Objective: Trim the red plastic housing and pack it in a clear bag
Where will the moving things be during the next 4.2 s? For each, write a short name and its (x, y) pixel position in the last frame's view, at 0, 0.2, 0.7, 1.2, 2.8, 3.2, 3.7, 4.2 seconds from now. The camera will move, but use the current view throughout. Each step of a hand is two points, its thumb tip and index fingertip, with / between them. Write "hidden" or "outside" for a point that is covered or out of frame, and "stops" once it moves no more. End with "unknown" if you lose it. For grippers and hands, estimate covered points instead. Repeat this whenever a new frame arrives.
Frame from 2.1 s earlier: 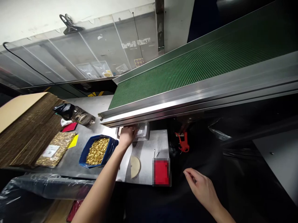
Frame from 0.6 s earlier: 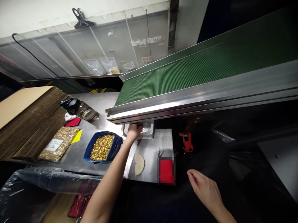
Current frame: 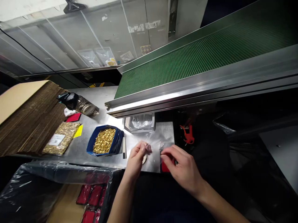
red plastic housing: (166, 165) (166, 165) (166, 165) (166, 165) (170, 180) (172, 180) (177, 174) (172, 177)
clear plastic bag: (148, 149) (159, 153) (168, 160) (165, 168) (162, 162) (166, 165) (172, 166) (170, 169)
left hand: (145, 143)/(148, 150) (153, 158)/(157, 154) (168, 160)/(167, 164) (166, 163)/(160, 160) (155, 165)/(156, 185) (160, 166)/(158, 170) (170, 175)/(170, 177) (161, 167)/(161, 174)
right hand: (164, 156)/(163, 157) (156, 155)/(160, 159) (164, 169)/(167, 165) (164, 170)/(173, 177) (182, 195)/(180, 195) (180, 192)/(180, 196) (179, 186)/(179, 186) (179, 186)/(176, 177)

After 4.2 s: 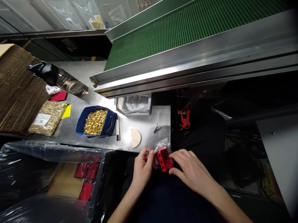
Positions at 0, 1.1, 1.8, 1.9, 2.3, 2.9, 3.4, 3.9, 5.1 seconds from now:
red plastic housing: (164, 160) (163, 184) (158, 186) (157, 187) (157, 189) (166, 194) (172, 188) (164, 178) (163, 166)
clear plastic bag: (162, 152) (161, 176) (162, 182) (163, 183) (168, 183) (173, 188) (174, 181) (169, 172) (167, 165)
left hand: (154, 150)/(153, 157) (160, 179)/(161, 175) (161, 173)/(173, 167) (162, 175)/(173, 165) (164, 180)/(163, 146) (167, 170)/(176, 153) (162, 166)/(187, 178) (157, 154)/(173, 160) (180, 188)/(166, 152)
right hand: (170, 167)/(168, 159) (166, 172)/(164, 179) (162, 155)/(162, 154) (168, 145)/(163, 144) (172, 165)/(167, 160) (171, 156)/(169, 160) (166, 149)/(168, 153) (181, 159)/(176, 143) (171, 164)/(172, 165)

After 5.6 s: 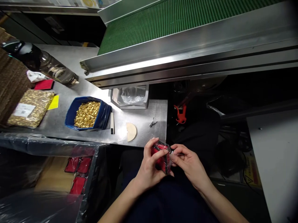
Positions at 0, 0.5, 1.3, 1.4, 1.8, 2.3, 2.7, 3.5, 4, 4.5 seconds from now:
red plastic housing: (161, 157) (166, 157) (172, 162) (173, 160) (168, 145) (163, 149) (158, 152) (170, 151) (162, 149) (162, 152)
clear plastic bag: (163, 156) (166, 155) (172, 162) (174, 160) (169, 143) (162, 148) (156, 150) (171, 155) (162, 149) (162, 151)
left hand: (173, 174)/(167, 151) (172, 165)/(165, 144) (169, 185)/(178, 164) (164, 178)/(181, 171) (158, 153)/(161, 153) (147, 132)/(152, 133) (152, 142)/(150, 127) (166, 161)/(170, 149) (154, 143)/(161, 141) (160, 155)/(162, 148)
right hand: (171, 156)/(173, 158) (168, 164)/(168, 166) (168, 150)/(166, 148) (169, 147)/(168, 145) (172, 147)/(172, 147) (168, 161)/(164, 163) (172, 164)/(161, 164) (175, 147)/(177, 148) (170, 160)/(173, 157) (171, 151)/(172, 158)

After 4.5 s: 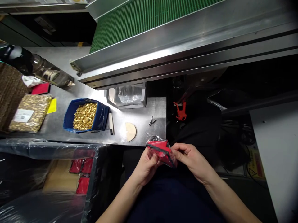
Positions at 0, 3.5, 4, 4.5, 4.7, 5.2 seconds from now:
red plastic housing: (161, 152) hidden hidden hidden (44, 193) (44, 193)
clear plastic bag: (161, 151) hidden hidden hidden (44, 193) (44, 193)
right hand: (170, 151)/(171, 157) (210, 108)/(204, 113) unknown

